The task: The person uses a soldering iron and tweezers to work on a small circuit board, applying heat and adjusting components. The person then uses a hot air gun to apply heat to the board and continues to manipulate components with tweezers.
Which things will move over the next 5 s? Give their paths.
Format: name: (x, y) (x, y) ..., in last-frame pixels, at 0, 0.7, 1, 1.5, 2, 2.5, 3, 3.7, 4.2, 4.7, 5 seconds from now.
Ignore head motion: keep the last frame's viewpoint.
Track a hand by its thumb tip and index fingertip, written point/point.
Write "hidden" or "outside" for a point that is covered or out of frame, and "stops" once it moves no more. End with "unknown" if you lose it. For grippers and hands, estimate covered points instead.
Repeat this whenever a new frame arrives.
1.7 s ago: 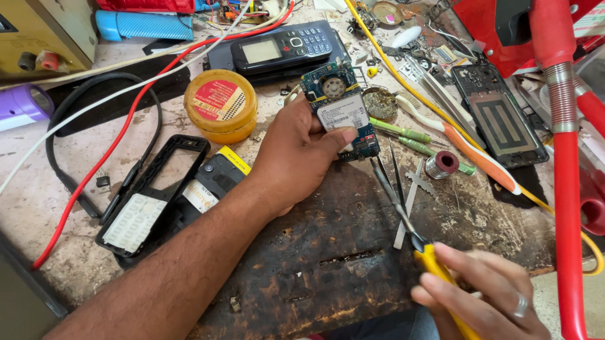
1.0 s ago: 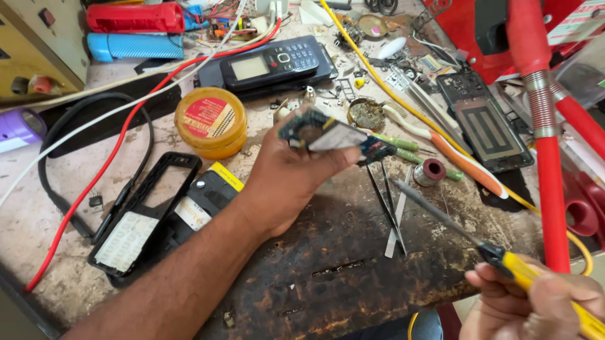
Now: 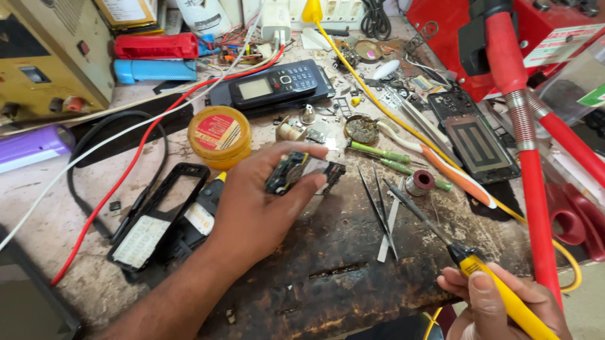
small phone circuit board: (306, 174) (293, 212) (292, 198) (309, 198) (318, 193) (315, 190) stops
yellow soldering iron: (470, 264) (448, 261) (451, 246) (452, 253) (450, 232) (436, 226) (433, 225) (444, 219) (437, 217) stops
left hand: (321, 179)/(321, 153) (296, 211)/(288, 177) (293, 199)/(290, 175) (306, 214)/(308, 188) (312, 209)/(306, 201) (308, 205)/(302, 200) (306, 206)/(300, 201) (307, 207)/(302, 199) (305, 207)/(301, 203) stops
right hand: (490, 273)/(494, 268) (462, 271)/(470, 268) (461, 260)/(472, 257) (462, 273)/(473, 255) (474, 234)/(473, 240) (457, 230)/(459, 236) (444, 231)/(462, 225) (461, 224)/(476, 223) (453, 219)/(466, 217) stops

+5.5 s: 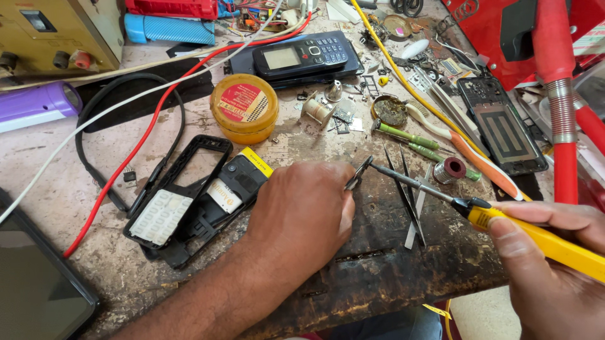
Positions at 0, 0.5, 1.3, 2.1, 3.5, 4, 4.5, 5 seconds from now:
small phone circuit board: (355, 177) (357, 177) (357, 178) (357, 178) (358, 178) (357, 177) (356, 177) (374, 184)
yellow soldering iron: (482, 216) (484, 218) (484, 218) (484, 219) (485, 221) (485, 221) (515, 222) (572, 196)
left hand: (348, 194)/(342, 190) (348, 195)/(341, 191) (349, 196)/(342, 190) (348, 194)/(342, 190) (351, 197)/(344, 189) (350, 197)/(344, 190) (349, 195)/(343, 190) (373, 198)/(374, 177)
right hand: (503, 222)/(514, 214) (504, 222)/(513, 217) (504, 224)/(515, 218) (504, 222)/(511, 217) (502, 224)/(518, 224) (505, 226)/(518, 218) (539, 231)/(543, 227) outside

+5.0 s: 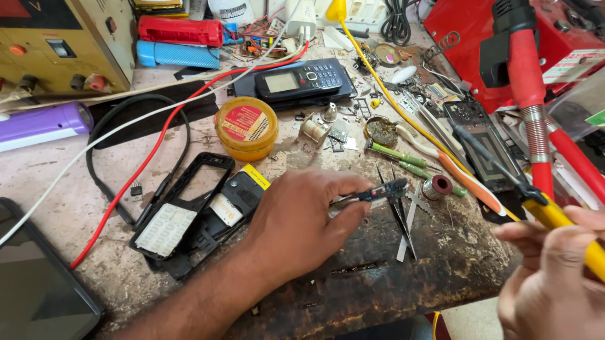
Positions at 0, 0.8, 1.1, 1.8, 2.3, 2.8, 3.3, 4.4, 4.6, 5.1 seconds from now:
small phone circuit board: (364, 196) (385, 208) (389, 208) (357, 183) (359, 183) (360, 174) (356, 188) (372, 188) (374, 190) (376, 198)
yellow soldering iron: (543, 208) (471, 190) (469, 189) (551, 19) (511, 5) (508, 4) (469, 38) stops
left hand: (362, 209)/(364, 191) (381, 216)/(389, 198) (378, 218)/(386, 204) (357, 188)/(355, 173) (363, 183)/(356, 167) (380, 200)/(363, 160) (375, 179)/(386, 164) (358, 166)/(384, 186) (360, 164)/(387, 184) (379, 178)/(396, 193)
right hand: (583, 238)/(573, 225) (433, 219)/(473, 204) (433, 220)/(471, 202) (573, 2)/(563, 13) outside/(516, 2) outside (462, 50)/(454, 54) (367, 207)/(419, 189) (369, 206)/(410, 193) (412, 196)/(424, 193)

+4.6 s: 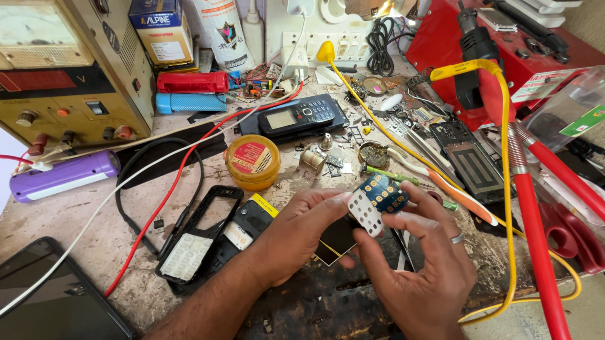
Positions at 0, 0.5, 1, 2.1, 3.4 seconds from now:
small phone circuit board: (360, 216) (364, 223) (356, 224) (335, 187) (313, 167)
left hand: (346, 194)/(373, 210) (362, 205)/(381, 217) (367, 233)/(349, 234) (354, 217)/(346, 178) (331, 196)/(302, 146)
right hand: (357, 231)/(390, 216) (396, 219)/(407, 216) (371, 221)/(370, 203) (363, 222)/(362, 213) (5, 175)/outside

